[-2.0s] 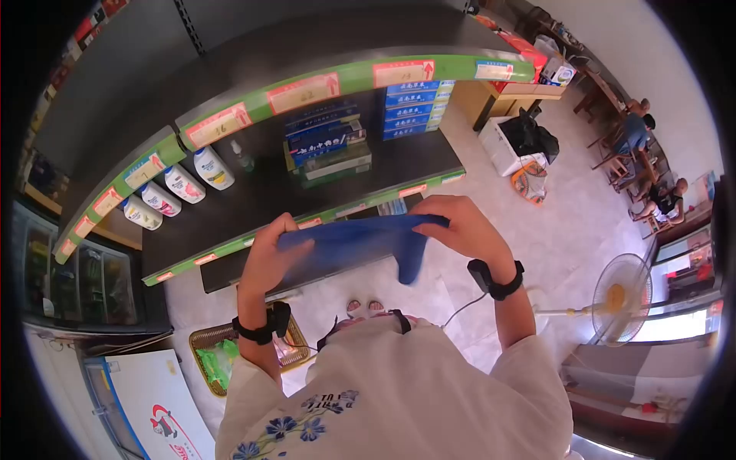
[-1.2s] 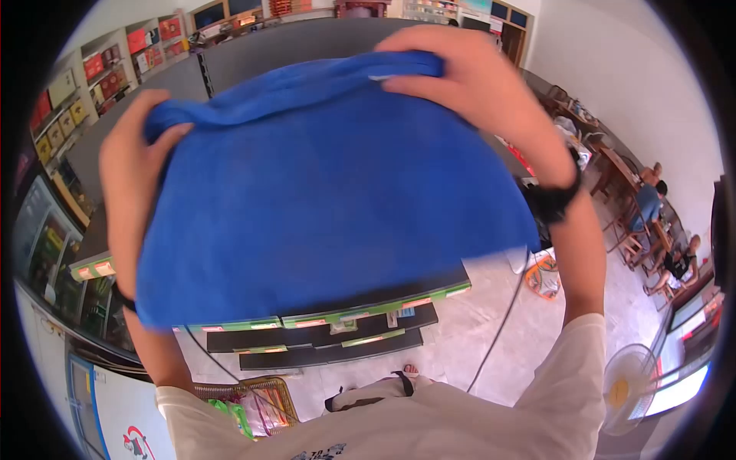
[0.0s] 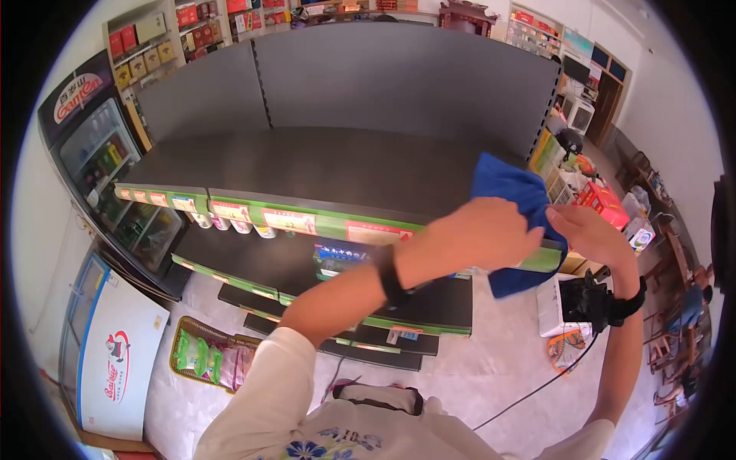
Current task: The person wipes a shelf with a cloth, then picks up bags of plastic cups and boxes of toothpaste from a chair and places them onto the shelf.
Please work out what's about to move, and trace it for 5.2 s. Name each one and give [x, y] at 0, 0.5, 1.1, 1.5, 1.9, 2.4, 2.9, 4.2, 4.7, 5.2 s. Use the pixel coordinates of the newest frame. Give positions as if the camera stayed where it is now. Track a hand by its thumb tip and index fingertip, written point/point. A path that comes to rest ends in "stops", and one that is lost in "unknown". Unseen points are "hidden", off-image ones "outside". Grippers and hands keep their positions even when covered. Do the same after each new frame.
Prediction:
blue cloth: [520, 213] [297, 169] [395, 147] [478, 187] [366, 171] [209, 159] [179, 152] [218, 137] [204, 149] [164, 148]
left hand: [522, 247]/[513, 233] [233, 159]/[240, 154] [387, 176]/[377, 175] [492, 246]/[472, 224] [326, 218]/[330, 191] [171, 170]/[188, 170] [155, 165]/[165, 154] [163, 140]/[166, 133] [187, 171]/[200, 152] [159, 160]/[168, 144]
right hand: [550, 213]/[550, 218] [267, 177]/[287, 168] [429, 162]/[420, 147] [556, 235]/[535, 221] [449, 204]/[418, 207] [233, 173]/[221, 170] [180, 160]/[179, 155] [301, 92]/[292, 89] [228, 156]/[226, 152] [168, 151]/[175, 149]

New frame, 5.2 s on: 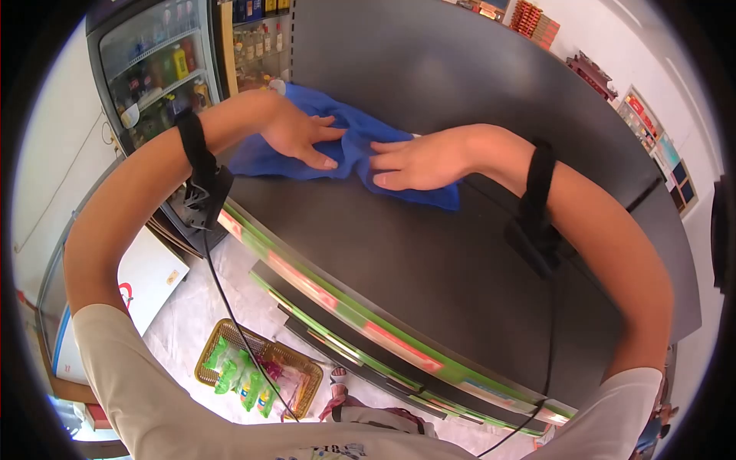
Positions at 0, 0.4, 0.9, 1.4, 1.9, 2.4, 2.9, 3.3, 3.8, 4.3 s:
blue cloth: [351, 147] [295, 142] [412, 227] [576, 372] [586, 369] [486, 277] [493, 278] [593, 358] [639, 404] [641, 369]
left hand: [333, 170]/[340, 129] [261, 168]/[266, 130] [388, 280]/[380, 237] [558, 382]/[558, 352] [567, 391]/[561, 363] [419, 293]/[442, 240] [443, 302]/[451, 254] [579, 374]/[585, 340] [628, 423]/[630, 406] [634, 390]/[639, 360]
right hand: [382, 179]/[373, 162] [338, 173]/[317, 150] [459, 286]/[422, 257] [593, 383]/[581, 351] [589, 383]/[571, 362] [525, 316]/[477, 292] [523, 319]/[478, 295] [608, 371]/[587, 363] [640, 416]/[634, 410] [644, 385]/[642, 373]

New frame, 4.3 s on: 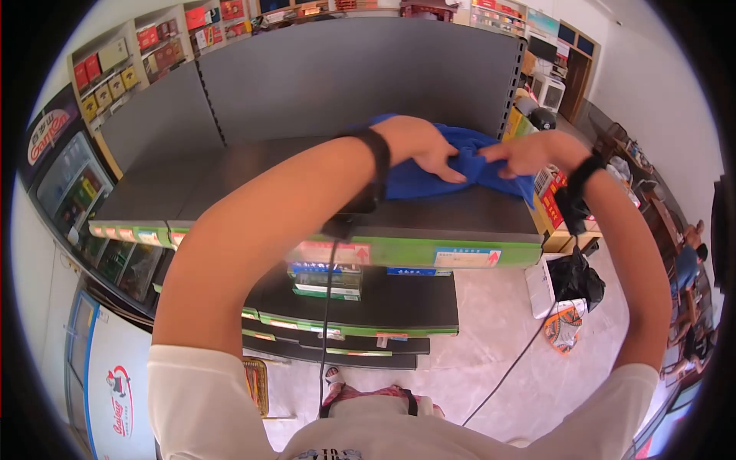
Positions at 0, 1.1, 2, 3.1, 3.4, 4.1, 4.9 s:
blue cloth: [462, 161] [194, 176] [420, 161] [185, 180] [158, 175] [118, 191] [124, 194]
left hand: [460, 188]/[453, 156] [186, 202]/[193, 179] [455, 226]/[440, 214] [166, 198]/[184, 186] [140, 195]/[154, 179] [102, 212]/[110, 200] [122, 221]/[122, 221]
right hand: [501, 176]/[488, 168] [215, 178]/[205, 177] [502, 224]/[475, 212] [202, 186]/[196, 190] [171, 168]/[168, 174] [128, 183]/[125, 193] [147, 195]/[142, 215]

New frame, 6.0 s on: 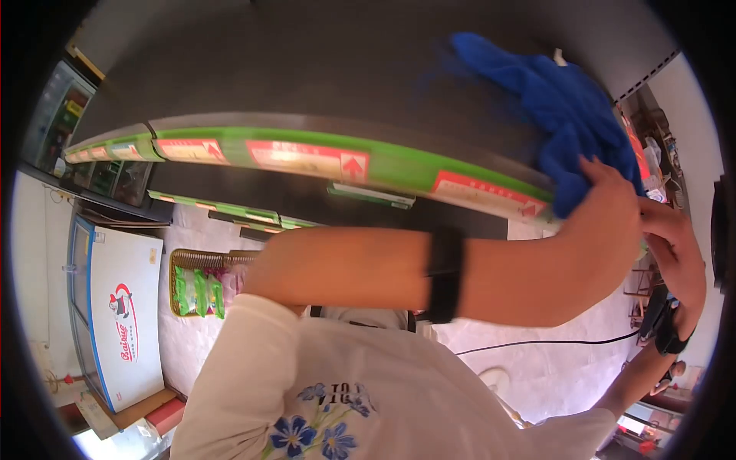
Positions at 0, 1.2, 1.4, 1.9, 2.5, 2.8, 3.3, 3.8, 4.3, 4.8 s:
blue cloth: [569, 121] [325, 302] [270, 300] [242, 289] [212, 265] [215, 254] [215, 254] [215, 254] hidden hidden
green bag of plastic cups: [199, 292] [199, 292] [199, 292] [199, 292] [199, 292] [197, 296] [177, 293] [176, 301] [151, 276] [337, 429]
left hand: [591, 252]/[601, 204] [280, 324]/[277, 294] [243, 316]/[237, 293] [220, 297]/[226, 294] [193, 320]/[189, 320] [191, 311]/[183, 311] [168, 310]/[166, 307] [166, 332]/[166, 322] [141, 325]/[126, 294] [217, 415]/[162, 382]
right hand: [654, 239]/[638, 224] [308, 304]/[307, 291] [234, 311]/[236, 287] [219, 296]/[203, 293] [202, 260]/[187, 259] [187, 270]/[174, 269] [174, 279]/[164, 278] [176, 316]/[173, 290] [170, 328]/[159, 282] [392, 448]/outside

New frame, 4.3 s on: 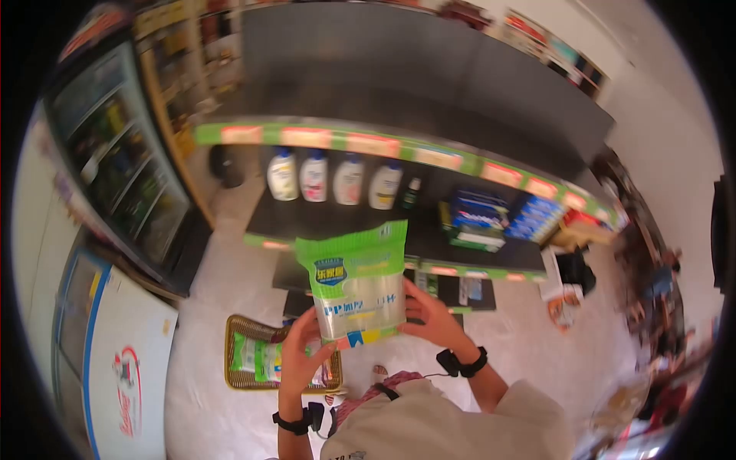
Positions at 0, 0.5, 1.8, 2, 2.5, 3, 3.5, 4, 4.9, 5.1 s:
green bag of plastic cups: [357, 287] [596, 219] [589, 141] stops
green bag of plastic cups: [244, 353] [244, 353] [244, 353] [244, 353] [244, 353] [244, 353] [244, 353] [247, 356] [232, 342] [240, 340]
left hand: [335, 347]/[315, 309] [573, 256]/[578, 217] [581, 152]/[575, 139] [582, 151]/[573, 138] [574, 240]/[576, 226] [381, 425]/[383, 425] [264, 407]/[266, 405] [236, 372]/[244, 372] [226, 363]/[229, 360] [235, 365]/[236, 361]
right hand: [400, 331]/[401, 279] [597, 274]/[621, 239] [595, 169]/[601, 150] [594, 169]/[601, 152] [619, 250]/[615, 247] [469, 352]/[462, 350] [316, 365]/[313, 363] [243, 337]/[245, 331] [240, 319]/[241, 327] [258, 326]/[258, 327]

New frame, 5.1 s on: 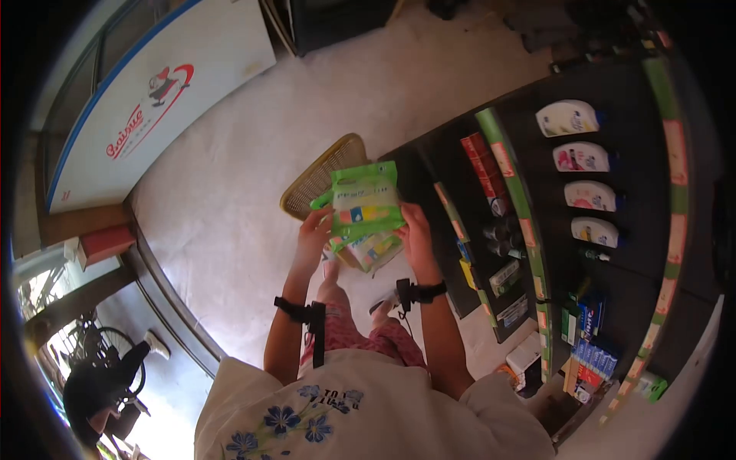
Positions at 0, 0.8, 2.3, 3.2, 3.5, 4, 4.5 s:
green bag of plastic cups: [366, 199] [576, 419] [640, 402] [643, 393] stops
left hand: [332, 219]/[334, 210] [547, 440]/[574, 421] [627, 413]/[642, 399] [630, 406]/[644, 391] [571, 431]/[580, 430] [415, 393]/[409, 391] [391, 349]/[391, 351]
right hand: [405, 208]/[400, 205] [550, 435]/[569, 429] [620, 417]/[630, 411] [621, 410]/[632, 403] [582, 421]/[585, 418] [491, 397]/[486, 394] [489, 355]/[485, 351]

